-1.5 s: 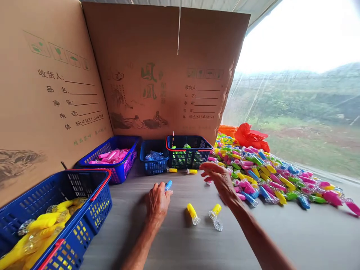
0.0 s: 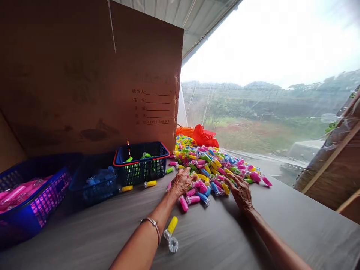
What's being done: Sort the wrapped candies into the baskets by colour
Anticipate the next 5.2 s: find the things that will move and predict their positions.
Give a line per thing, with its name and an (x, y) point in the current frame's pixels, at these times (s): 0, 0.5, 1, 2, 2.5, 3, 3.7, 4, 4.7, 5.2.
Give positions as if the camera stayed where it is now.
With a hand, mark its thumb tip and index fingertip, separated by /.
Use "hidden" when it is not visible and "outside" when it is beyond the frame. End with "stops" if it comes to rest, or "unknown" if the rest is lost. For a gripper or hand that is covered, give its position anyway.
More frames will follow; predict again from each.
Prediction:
yellow wrapped candy: (171, 226) (171, 226) (171, 226) (171, 226) (171, 226) (171, 226) outside stops
heap of mixed wrapped candies: (204, 187) (198, 195) (181, 226) (149, 227) (149, 227) (148, 232) (149, 251) (147, 247) stops
left hand: (194, 175)/(190, 169) (196, 183)/(196, 179) (180, 206)/(182, 201) unknown
right hand: (227, 179)/(226, 175) (212, 184)/(210, 180) (186, 193)/(184, 191) (183, 210)/(179, 204) (168, 167)/(167, 164) unknown

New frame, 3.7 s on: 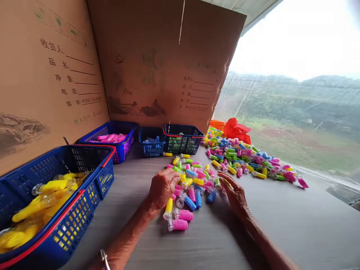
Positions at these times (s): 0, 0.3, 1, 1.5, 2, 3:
yellow wrapped candy: (157, 195) (157, 195) (157, 195) hidden hidden (165, 188)
left hand: (178, 176)/(181, 181) (159, 172)/(161, 172) (162, 191)/(163, 183) (167, 184)/(166, 179) (164, 191)/(161, 189) (162, 195)/(167, 186)
right hand: (221, 180)/(216, 176) (230, 189)/(229, 183) (229, 183)/(230, 180) (229, 182)/(229, 180) (232, 182)/(231, 181) (230, 182)/(228, 181)

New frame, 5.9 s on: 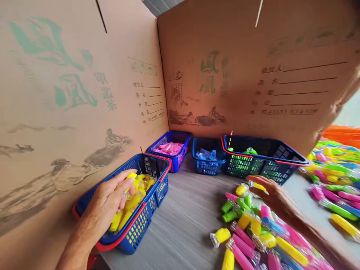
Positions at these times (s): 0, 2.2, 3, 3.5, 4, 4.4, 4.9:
green wrapped candy: hidden hidden (217, 186) (221, 182) (241, 150) hidden hidden
green wrapped candy: hidden hidden (249, 198) (249, 198) (252, 201) (287, 141) hidden
green wrapped candy: hidden (274, 193) (274, 193) (274, 193) (274, 193) (274, 193) (259, 192)
right hand: (247, 185)/(240, 178) (195, 175)/(189, 168) (277, 149)/(275, 144) (256, 202)/(244, 191) (255, 204)/(250, 197) (297, 146)/(293, 137) (261, 197)/(247, 194)

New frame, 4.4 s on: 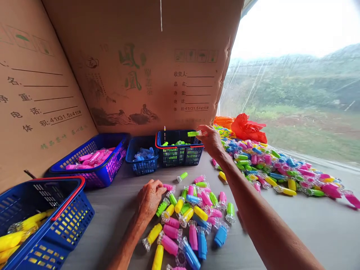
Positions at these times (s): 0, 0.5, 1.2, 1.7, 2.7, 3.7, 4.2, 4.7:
green wrapped candy: (162, 208) (161, 212) (159, 197) (164, 130) hidden hidden hidden hidden
green wrapped candy: (172, 198) (172, 198) (172, 198) (172, 198) (168, 196) (150, 193) (149, 188) (140, 179)
left hand: (164, 188)/(164, 192) (163, 208)/(162, 210) (164, 194)/(159, 197) (164, 125)/(164, 125) (164, 202)/(167, 199) (150, 189)/(155, 194) (146, 187)/(153, 186) (139, 182)/(142, 178)
right hand: (198, 137)/(196, 130) (187, 182)/(178, 183) (217, 153)/(213, 151) (247, 204)/(244, 198) (243, 212)/(238, 204) unknown

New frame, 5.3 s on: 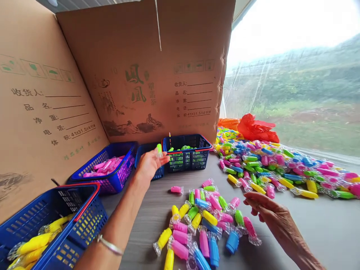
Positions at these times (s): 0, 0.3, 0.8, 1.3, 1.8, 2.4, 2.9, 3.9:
green wrapped candy: (159, 150) (172, 150) hidden hidden hidden hidden hidden hidden
blue wrapped candy: (201, 203) (201, 203) (201, 202) (208, 194) (203, 191) (151, 157) hidden hidden
yellow wrapped candy: (175, 212) (175, 212) (175, 211) (178, 216) (164, 191) stops
left hand: (158, 149)/(162, 148) (172, 151)/(172, 149) (174, 202)/(176, 207) (172, 217)/(180, 213) (164, 191)/(168, 190) (162, 191)/(165, 192) stops
right hand: (249, 199)/(244, 195) (243, 202)/(239, 200) (200, 205)/(194, 194) (206, 190)/(202, 185) (204, 192)/(202, 187) (152, 164)/(150, 156) (193, 185)/(189, 181) (202, 177)/(198, 176)

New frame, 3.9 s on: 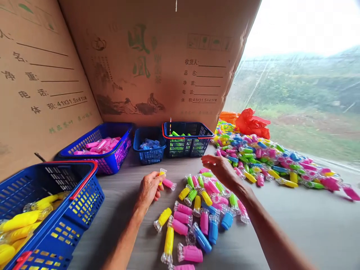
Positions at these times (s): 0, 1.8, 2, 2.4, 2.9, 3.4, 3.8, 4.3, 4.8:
yellow wrapped candy: (161, 176) hidden hidden (157, 174) (158, 173) (156, 175) (156, 179) (157, 174) (152, 172)
green wrapped candy: hidden (87, 173) (130, 144) hidden hidden hidden hidden hidden hidden
pink wrapped candy: hidden hidden hidden hidden (188, 185) (181, 176) hidden hidden hidden
pink wrapped candy: (168, 184) (168, 184) (168, 184) (168, 184) (168, 184) (168, 184) (170, 180) (172, 176) (114, 141)
right hand: (204, 164)/(199, 163) (93, 161)/(99, 160) (136, 135)/(138, 134) (196, 164)/(196, 168) (196, 186)/(193, 189) (181, 176)/(183, 186) (114, 146)/(117, 139) (180, 179)/(178, 180) (109, 142)/(109, 131)

